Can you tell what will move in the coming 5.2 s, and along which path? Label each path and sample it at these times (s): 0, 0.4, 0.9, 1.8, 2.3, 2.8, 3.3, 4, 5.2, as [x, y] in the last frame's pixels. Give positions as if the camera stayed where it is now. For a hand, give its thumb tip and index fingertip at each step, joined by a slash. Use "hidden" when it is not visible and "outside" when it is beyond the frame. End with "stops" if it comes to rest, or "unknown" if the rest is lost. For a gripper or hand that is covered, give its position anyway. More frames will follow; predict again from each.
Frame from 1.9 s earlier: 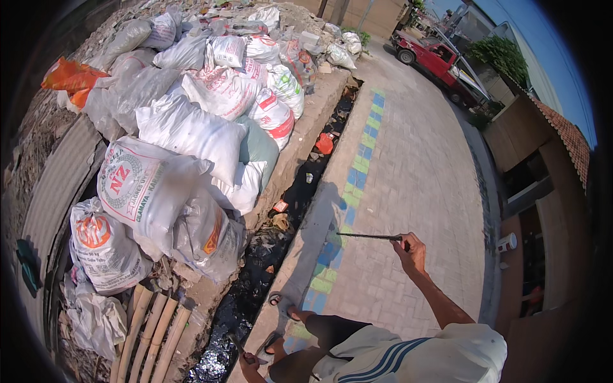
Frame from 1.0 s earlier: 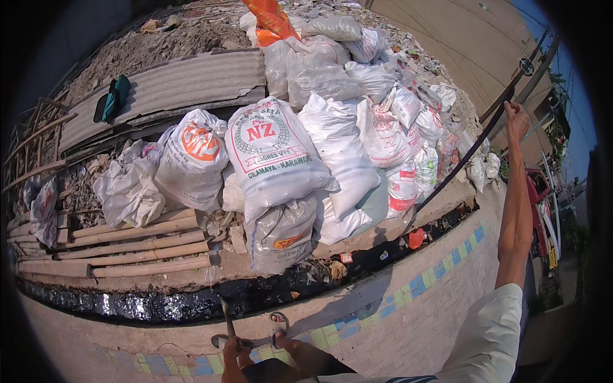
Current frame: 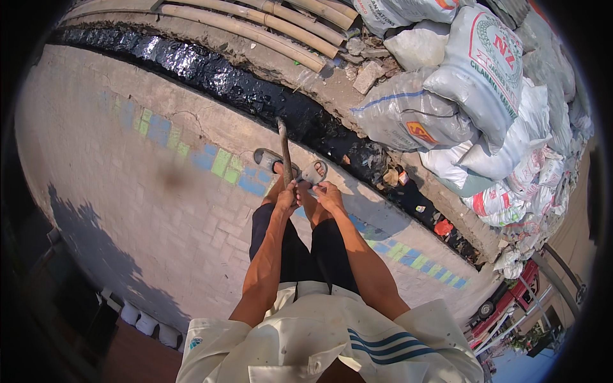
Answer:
wooden-handled hoe: [286, 158] [286, 157] [294, 153] [241, 96] [288, 115] [296, 130] [243, 90] [312, 137] [315, 136]
left hand: [293, 180]/[298, 189] [283, 181]/[299, 193] [291, 179]/[303, 189] [253, 94]/[257, 100] [297, 114]/[298, 122] [311, 130]/[315, 138] [262, 92]/[266, 99] [327, 140]/[329, 146] [333, 143]/[332, 150]
right hand: [315, 187]/[321, 183] [288, 167]/[300, 172] [301, 173]/[310, 175] [269, 118]/[273, 118] [308, 147]/[310, 151] [334, 167]/[339, 166] [266, 111]/[273, 112] [346, 176]/[352, 176] [342, 171]/[349, 172]

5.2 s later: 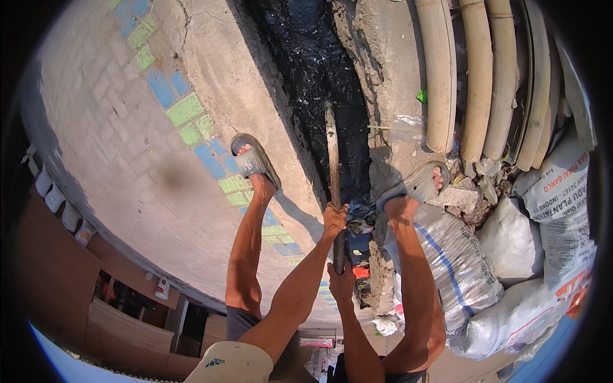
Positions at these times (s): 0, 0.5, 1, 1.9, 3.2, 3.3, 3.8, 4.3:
wooden-handled hoe: [334, 177] [305, 65] outside [327, 172] [292, 28] [287, 66] [276, 12] outside
left hand: [345, 205]/[337, 209] [328, 94]/[322, 102] [309, 11]/[279, 11] [335, 203]/[328, 202] [305, 50]/[295, 56] [312, 86]/[304, 92] [298, 50]/[289, 61] outside
right hand: [329, 264]/[334, 267] [323, 157]/[332, 157] [279, 35]/[289, 35] [321, 270]/[331, 267] [285, 126]/[296, 130] [291, 173]/[302, 176] [278, 132]/[287, 133] [229, 14]/[236, 20]

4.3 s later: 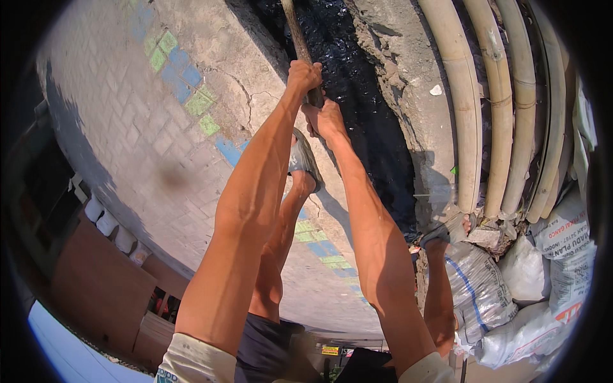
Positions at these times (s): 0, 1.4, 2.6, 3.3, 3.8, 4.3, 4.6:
wooden-handled hoe: [298, 38] [332, 70] [295, 70] outside [343, 114] [301, 6] outside
left hand: [313, 67]/[299, 70] [343, 100]/[329, 104] [344, 124]/[336, 130] [326, 16]/[303, 26] [366, 147]/[360, 156] outside outside
right hand: [297, 108]/[302, 110] [328, 142]/[340, 137] [326, 176]/[334, 180] [306, 39]/[319, 45] [354, 220]/[362, 221] outside [267, 21]/[272, 27]

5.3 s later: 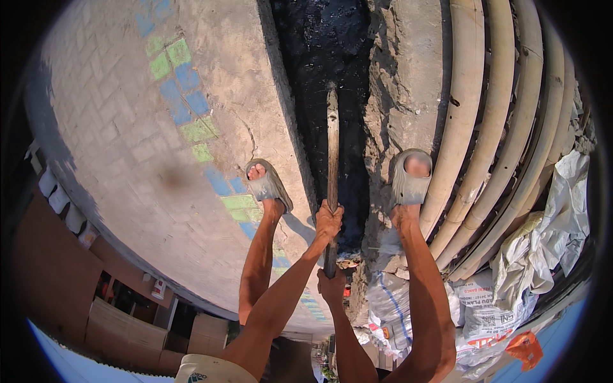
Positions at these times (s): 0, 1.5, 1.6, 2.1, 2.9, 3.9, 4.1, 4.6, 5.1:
wooden-handled hoe: [332, 168] [337, 95] [353, 41] [341, 143] [317, 29] [324, 126] [333, 184] [330, 37] [319, 19]
left hand: [342, 202]/[337, 203] [368, 139]/[358, 145] [366, 70]/[360, 79] [352, 174]/[343, 178] [331, 55]/[322, 65] [337, 161]/[326, 163] [342, 215]/[336, 217] [351, 73]/[345, 79] [341, 45]/[330, 57]
right hand: [321, 266]/[324, 268] [352, 199]/[356, 202] [355, 125]/[360, 132] [333, 227]/[335, 231] [316, 106]/[322, 114] [313, 226]/[317, 227] [322, 275]/[326, 278] [344, 123]/[354, 117] [330, 78]/[346, 70]

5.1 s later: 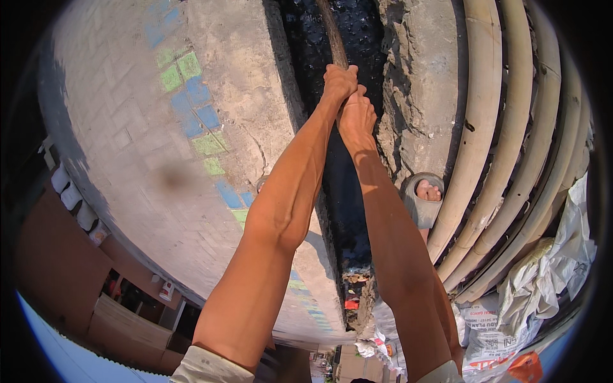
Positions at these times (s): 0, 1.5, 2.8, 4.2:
wooden-handled hoe: [333, 34] [341, 205] [357, 190] [345, 245]
left hand: [356, 62]/[344, 73] [357, 243]/[348, 244] [357, 222]/[355, 229] [345, 250]/[342, 250]
right hand: [344, 98]/[360, 89] [341, 295]/[350, 290] [332, 250]/[342, 246] [336, 302]/[340, 296]

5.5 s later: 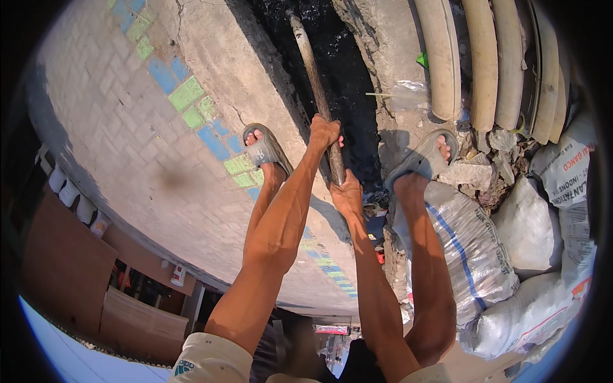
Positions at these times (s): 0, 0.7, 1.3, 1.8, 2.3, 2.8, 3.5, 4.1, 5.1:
wooden-handled hoe: [318, 91] [324, 149] [276, 29] [327, 157] [300, 44] [306, 59] [325, 155] [264, 13] [296, 45]
left hand: [338, 122]/[327, 120] [348, 195]/[342, 193] [302, 56]/[297, 62] [348, 197]/[342, 196] [326, 75]/[317, 81] [333, 102]/[318, 101] [344, 192]/[339, 192] [290, 38]/[286, 47] [324, 91]/[317, 94]
right hand: [330, 183]/[340, 178] [336, 249]/[344, 246] [286, 101]/[295, 103] [334, 254]/[343, 253] [320, 132]/[329, 128] [316, 142]/[325, 141] [334, 263]/[341, 261] [278, 86]/[284, 88] [317, 149]/[324, 143]

